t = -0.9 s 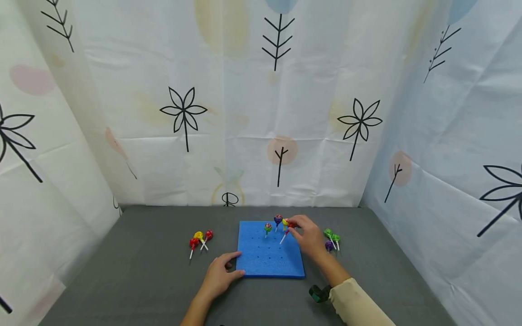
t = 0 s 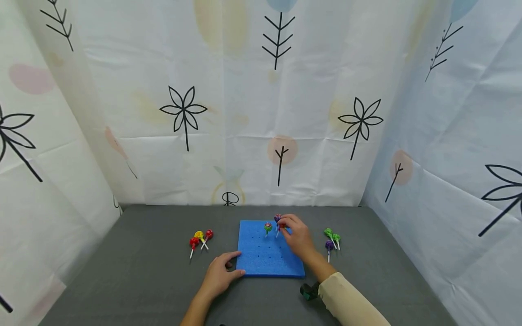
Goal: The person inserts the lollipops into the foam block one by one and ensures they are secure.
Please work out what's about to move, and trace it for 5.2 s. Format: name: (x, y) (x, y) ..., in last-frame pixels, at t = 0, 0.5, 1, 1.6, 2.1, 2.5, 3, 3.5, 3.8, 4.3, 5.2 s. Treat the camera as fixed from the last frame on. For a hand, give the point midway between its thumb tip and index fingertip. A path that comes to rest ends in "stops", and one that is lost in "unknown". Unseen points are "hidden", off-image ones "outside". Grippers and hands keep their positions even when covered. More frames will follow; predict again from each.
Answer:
right hand: (278, 227) (277, 228) (276, 228) (275, 228) (277, 228) (285, 234) (292, 243) (313, 231) (330, 225) (341, 229) (338, 236)

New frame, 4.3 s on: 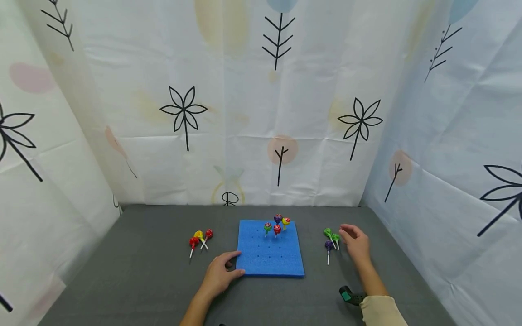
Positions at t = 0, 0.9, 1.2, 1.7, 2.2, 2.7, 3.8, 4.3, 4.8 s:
green lollipop: (336, 238) (336, 237) (336, 238) (336, 239) (337, 241) (341, 243) (320, 228) (309, 229) (299, 227)
right hand: (341, 229) (337, 236) (336, 237) (335, 239) (337, 241) (340, 241) (320, 228) (309, 229) (299, 227)

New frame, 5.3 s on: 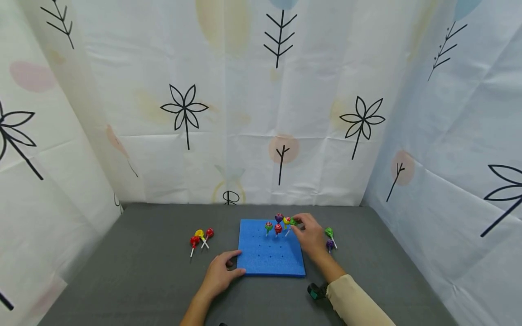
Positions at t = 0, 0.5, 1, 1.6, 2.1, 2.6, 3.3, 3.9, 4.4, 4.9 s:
green lollipop: (293, 223) (289, 224) (288, 225) (286, 226) stops
right hand: (291, 224) (286, 225) (284, 226) (283, 228) (285, 225) (285, 225) (285, 225) (287, 222) (297, 217) (313, 215)

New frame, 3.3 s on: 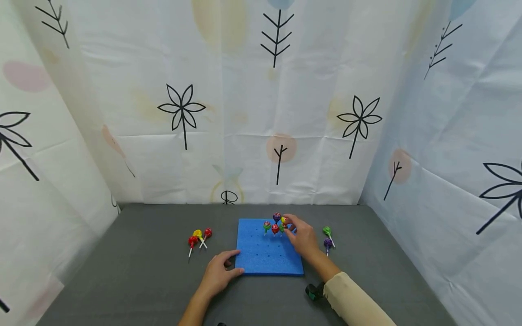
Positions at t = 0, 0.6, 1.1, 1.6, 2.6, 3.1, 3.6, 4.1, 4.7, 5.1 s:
green lollipop: (327, 232) (327, 232) (327, 232) (327, 232) (327, 232) (327, 231) (328, 232) (331, 236) (338, 234) (342, 224)
right hand: (283, 225) (285, 222) (295, 217) (311, 214) (327, 228) (328, 230) (327, 232) (330, 236) (337, 233) (341, 224)

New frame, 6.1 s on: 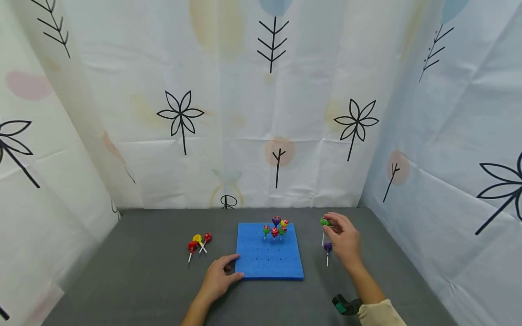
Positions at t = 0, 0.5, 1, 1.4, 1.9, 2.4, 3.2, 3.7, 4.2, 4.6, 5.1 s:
green lollipop: (325, 224) (313, 226) (302, 229) (297, 232) (285, 232) (257, 298) (257, 298) (257, 298) (257, 298) (257, 304) (257, 304)
right hand: (324, 222) (314, 225) (305, 229) (299, 233) (289, 235) (284, 242) (276, 255) (266, 276) unknown

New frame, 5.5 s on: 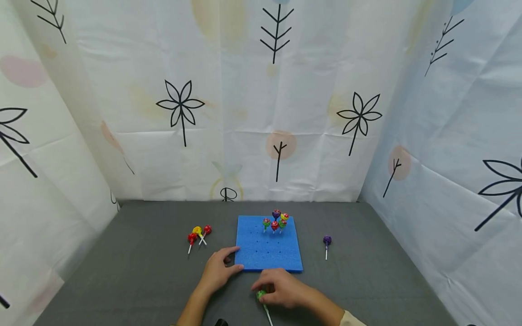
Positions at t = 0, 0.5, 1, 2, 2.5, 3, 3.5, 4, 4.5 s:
green lollipop: (262, 297) (266, 273) (271, 250) (272, 231) (271, 232) (270, 231) (269, 233) stops
right hand: (253, 298) (262, 274) (269, 251) (269, 233) (268, 233) (268, 233) (268, 235) stops

